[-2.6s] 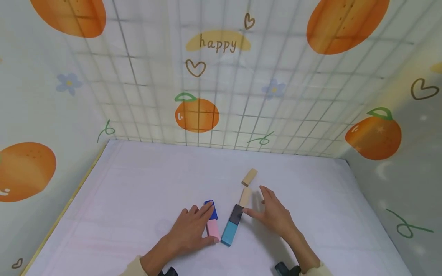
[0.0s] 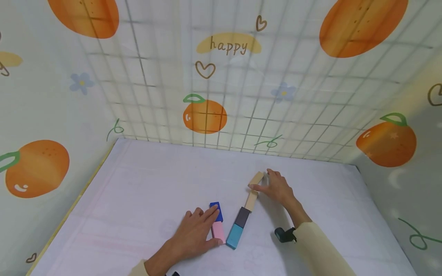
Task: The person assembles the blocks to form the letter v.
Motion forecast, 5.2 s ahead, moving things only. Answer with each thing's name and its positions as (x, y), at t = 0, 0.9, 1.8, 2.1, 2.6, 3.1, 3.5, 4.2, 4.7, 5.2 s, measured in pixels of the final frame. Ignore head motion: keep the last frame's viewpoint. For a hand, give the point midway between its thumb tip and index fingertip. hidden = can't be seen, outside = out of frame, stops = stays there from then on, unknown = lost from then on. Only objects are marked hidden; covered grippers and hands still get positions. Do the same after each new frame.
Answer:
plain light wooden block: (256, 179) (256, 180) (256, 180) (255, 181) (254, 177) (242, 173) (230, 179) (219, 184) (216, 187) (213, 190)
right hand: (272, 176) (268, 175) (267, 176) (268, 177) (267, 173) (254, 171) (242, 176) (231, 181) (228, 184) (226, 187)

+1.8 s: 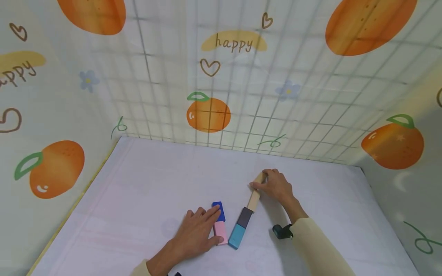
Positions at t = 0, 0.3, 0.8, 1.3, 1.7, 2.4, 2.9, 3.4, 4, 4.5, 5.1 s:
plain light wooden block: (259, 180) (259, 181) (257, 177) (245, 173) (233, 178) (221, 183) (218, 186) (216, 189) stops
right hand: (270, 176) (271, 177) (270, 173) (257, 170) (245, 176) (234, 180) (231, 183) (229, 186) stops

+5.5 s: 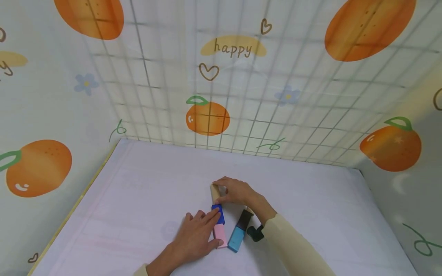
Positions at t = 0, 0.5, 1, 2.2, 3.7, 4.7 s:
right hand: (228, 190) (243, 181) (256, 192) (255, 217) (256, 216) unknown

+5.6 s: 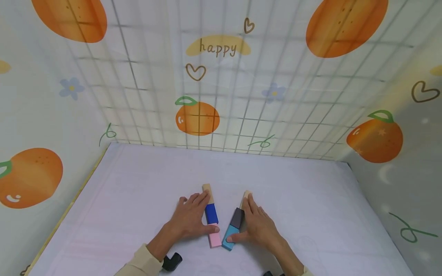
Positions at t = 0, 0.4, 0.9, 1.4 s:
right hand: (249, 213) (250, 213) (247, 213) (240, 221)

